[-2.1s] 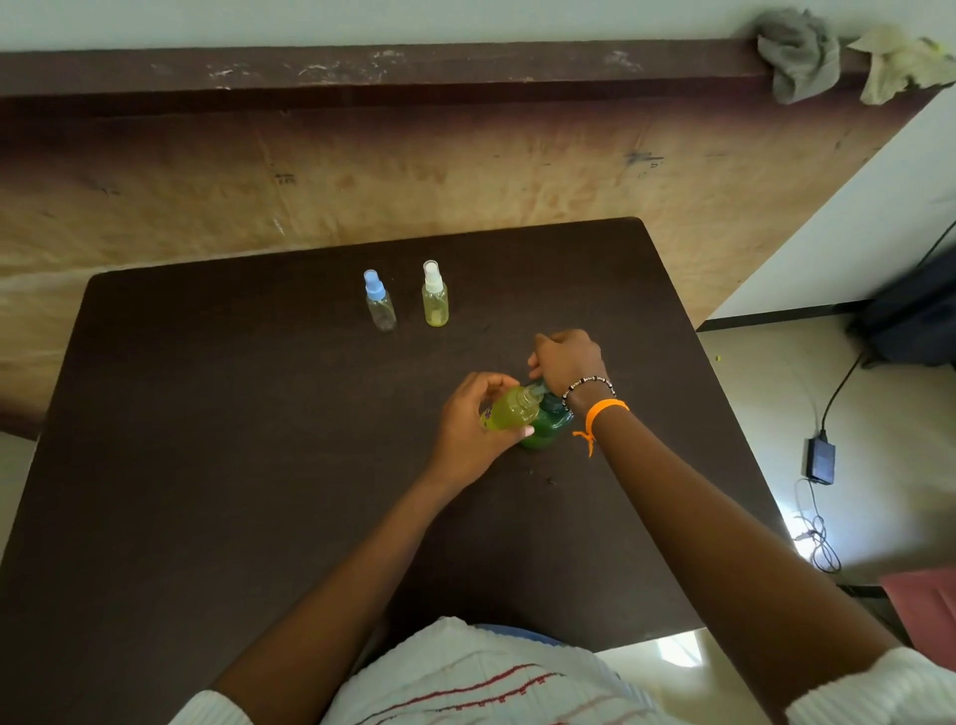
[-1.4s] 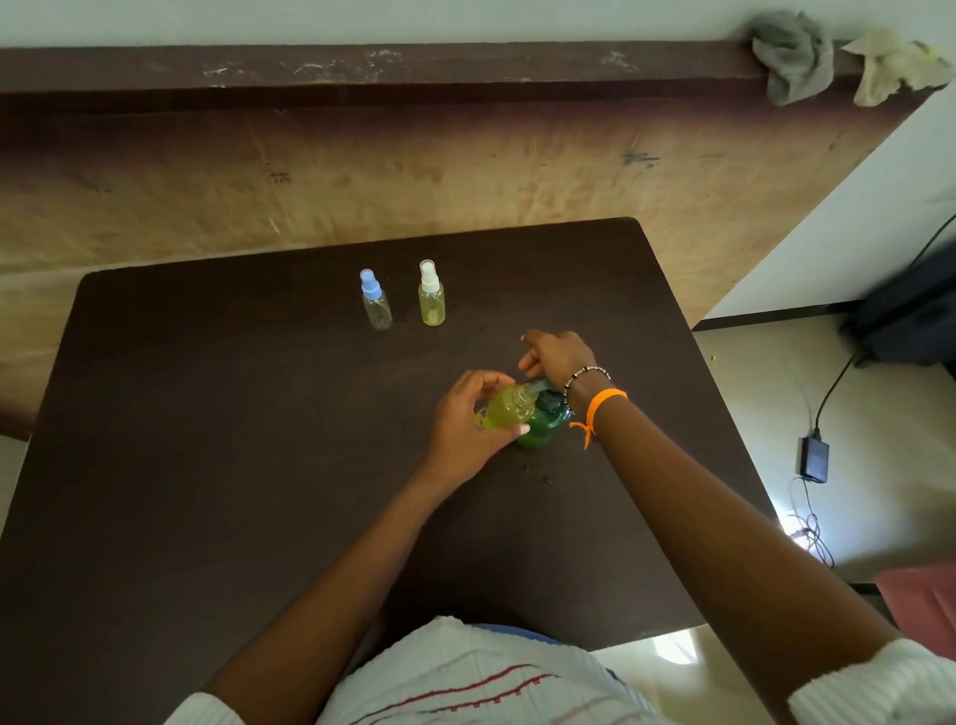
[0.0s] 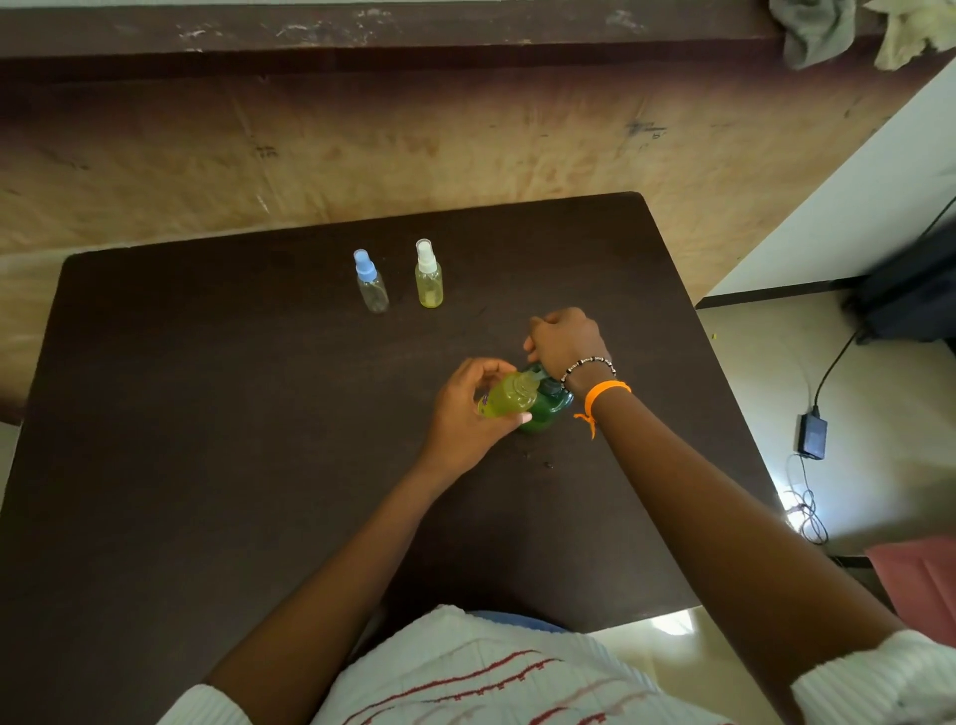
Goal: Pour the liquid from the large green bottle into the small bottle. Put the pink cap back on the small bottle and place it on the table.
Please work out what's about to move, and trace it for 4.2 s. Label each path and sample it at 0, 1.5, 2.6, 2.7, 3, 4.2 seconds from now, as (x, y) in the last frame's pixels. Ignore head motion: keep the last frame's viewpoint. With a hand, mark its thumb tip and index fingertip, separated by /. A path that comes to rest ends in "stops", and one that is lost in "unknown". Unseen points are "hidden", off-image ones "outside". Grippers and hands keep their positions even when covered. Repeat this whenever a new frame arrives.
small bottle of yellow liquid: (509, 395) (497, 390) (463, 348) (471, 356) stops
pink spray cap: hidden (599, 410) (507, 263) (483, 286) (489, 299) (488, 302)
left hand: (530, 415)/(515, 372) (519, 409)/(503, 365) (492, 362)/(465, 302) (497, 366)/(471, 306) (491, 371)/(473, 310) (491, 368)/(481, 302)
right hand: (532, 325)/(522, 351) (602, 417)/(593, 406) (511, 290)/(474, 261) (502, 303)/(454, 281) (489, 325)/(463, 300) (483, 321)/(462, 282)

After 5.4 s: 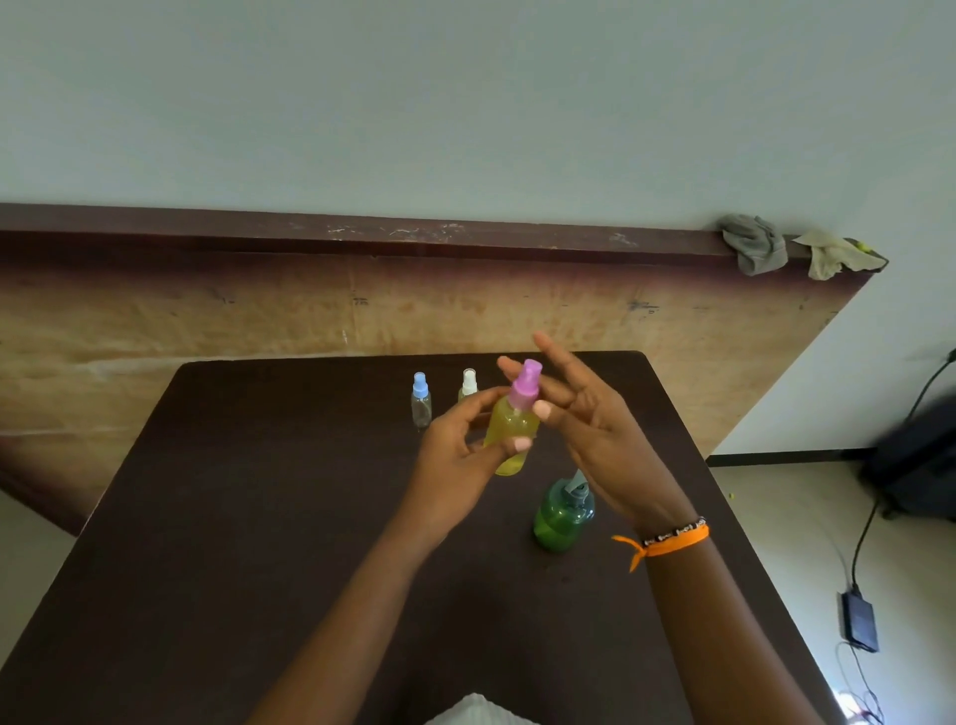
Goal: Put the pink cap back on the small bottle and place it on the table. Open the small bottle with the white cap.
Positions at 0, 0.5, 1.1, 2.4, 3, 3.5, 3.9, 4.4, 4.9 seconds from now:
small bottle of yellow liquid: (511, 435) (521, 436) (527, 411) (503, 409) stops
pink spray cap: (526, 383) (543, 367) (543, 345) (511, 390) stops
small clear bottle: (468, 393) (468, 393) (468, 393) (468, 393) (468, 393) (465, 402) (438, 409) (461, 418) (493, 416)
white spray cap with tube: (469, 380) (469, 380) (469, 380) (469, 380) (469, 380) (469, 385) (458, 376) (497, 364) (533, 348)
left hand: (530, 436)/(521, 384) (518, 416)/(537, 414) (534, 419)/(546, 397) (448, 440)/(458, 422) (442, 440)/(457, 424) (430, 439)/(447, 423) (446, 435)/(437, 396) (489, 432)/(471, 401) (525, 432)/(520, 402)
right hand: (532, 405)/(536, 334) (535, 384)/(515, 353) (532, 359)/(519, 329) (512, 394)/(514, 384) (497, 397)/(523, 377) (465, 404)/(473, 382) (427, 392)/(449, 388) (474, 366)/(517, 407) (500, 352)/(538, 394)

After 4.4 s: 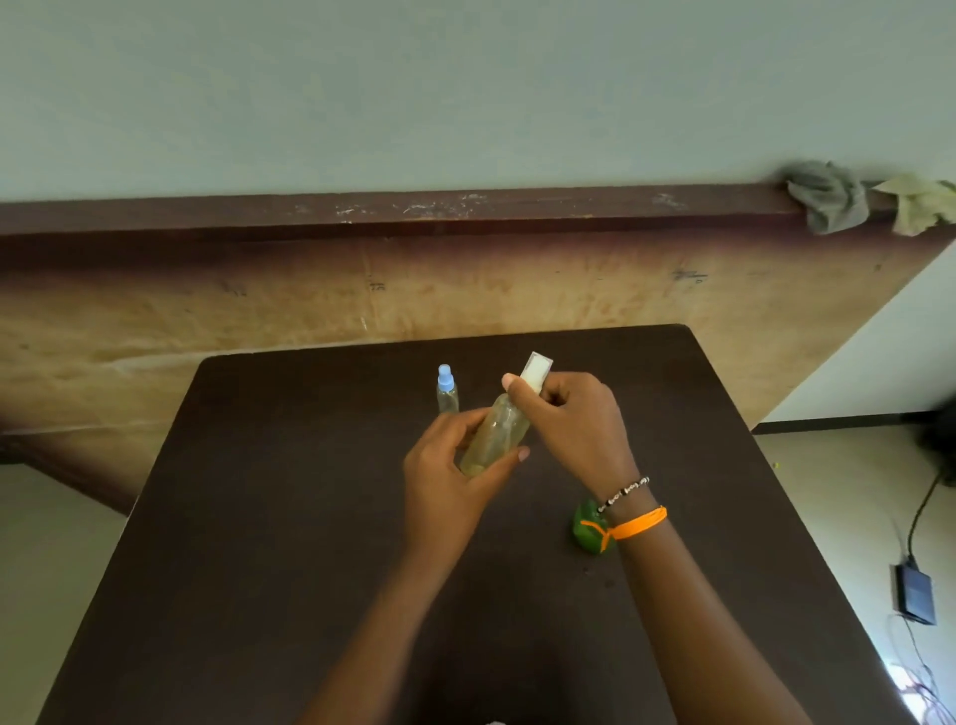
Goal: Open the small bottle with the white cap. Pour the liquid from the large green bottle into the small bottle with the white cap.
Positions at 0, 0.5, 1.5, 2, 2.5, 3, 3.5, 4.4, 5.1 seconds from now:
small clear bottle: (494, 435) (534, 451) (561, 472) (563, 469) (561, 493) (568, 512) (567, 519) (571, 514) (570, 498)
white spray cap with tube: (533, 372) (584, 371) (611, 381) (674, 287) (702, 422) (650, 533) stops
left hand: (527, 450)/(504, 414) (574, 468)/(566, 431) (552, 462)/(607, 458) (571, 481)/(574, 442) (568, 502)/(569, 472) (573, 520)/(576, 494) (574, 524)/(574, 499) (578, 525)/(575, 497) (577, 519)/(574, 488)
right hand: (506, 373)/(559, 422) (539, 367)/(587, 419) (594, 375)/(554, 360) (661, 290)/(642, 263) (687, 416)/(678, 427) (644, 530)/(648, 539) (655, 494)/(648, 506) (643, 445)/(608, 440) (612, 404)/(585, 442)

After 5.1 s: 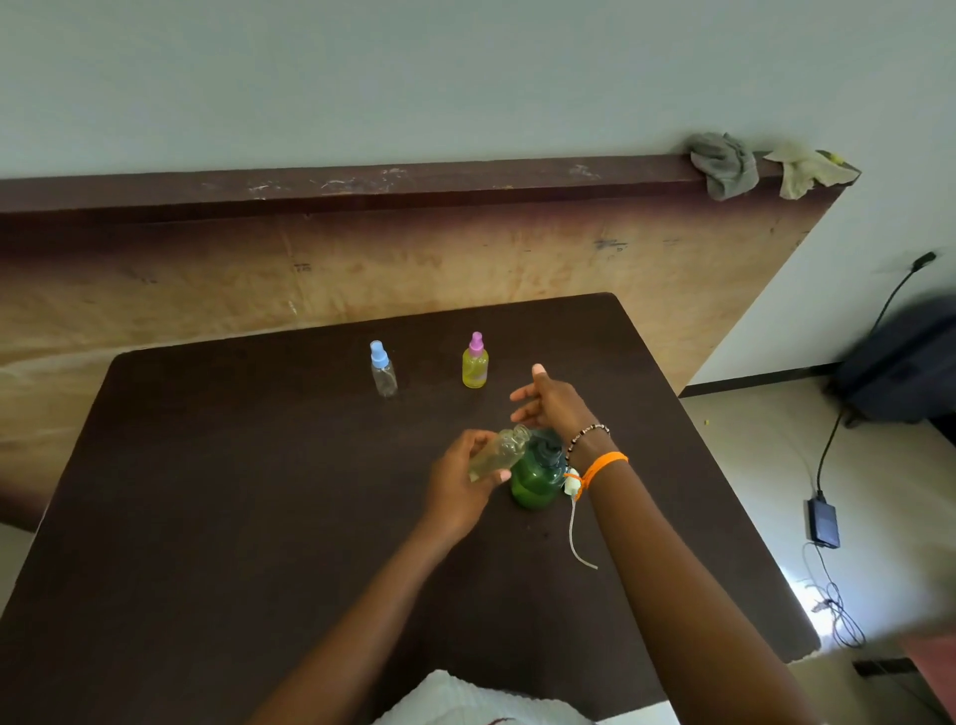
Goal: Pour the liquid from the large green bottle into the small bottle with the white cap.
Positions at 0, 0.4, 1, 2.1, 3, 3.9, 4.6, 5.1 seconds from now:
right hand: (536, 364)/(512, 401) (539, 369)/(515, 413) (544, 379)/(527, 416) (539, 383)/(528, 418) (536, 379)/(526, 419) (541, 388)/(530, 415) (518, 390)/(513, 424) (524, 395)/(517, 422)

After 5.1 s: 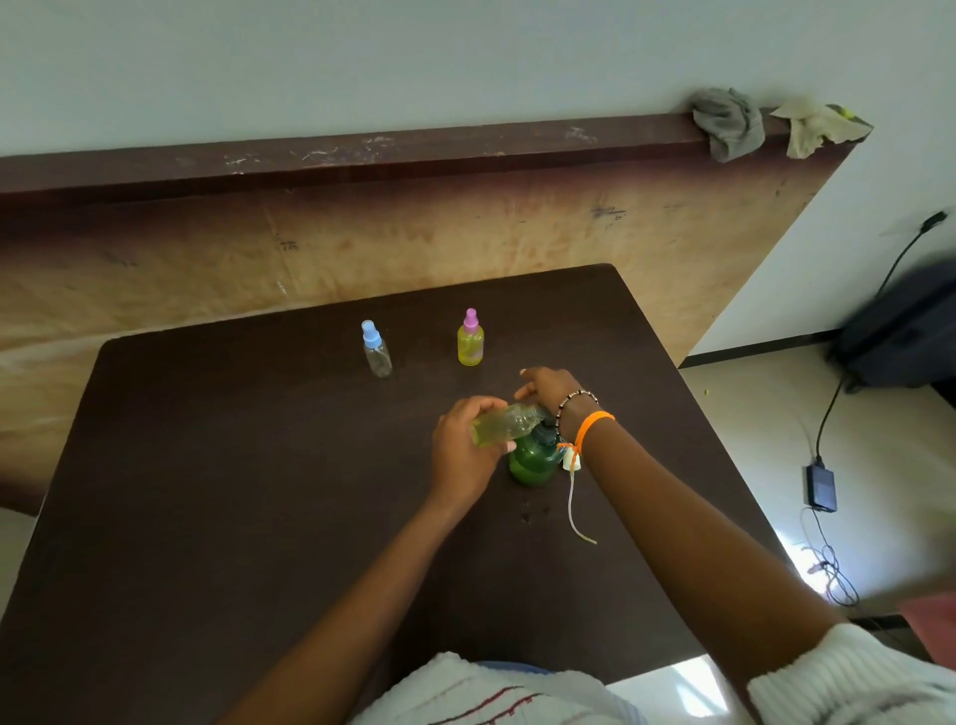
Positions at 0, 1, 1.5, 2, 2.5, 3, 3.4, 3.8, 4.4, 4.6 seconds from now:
right hand: (520, 373)/(514, 400) (535, 361)/(520, 390) (537, 362)/(520, 394) (532, 372)/(524, 393) (530, 380)/(528, 397) (533, 374)/(528, 389) (528, 376)/(522, 391) (528, 378)/(520, 394) (525, 379)/(514, 395) (535, 379)/(529, 396)

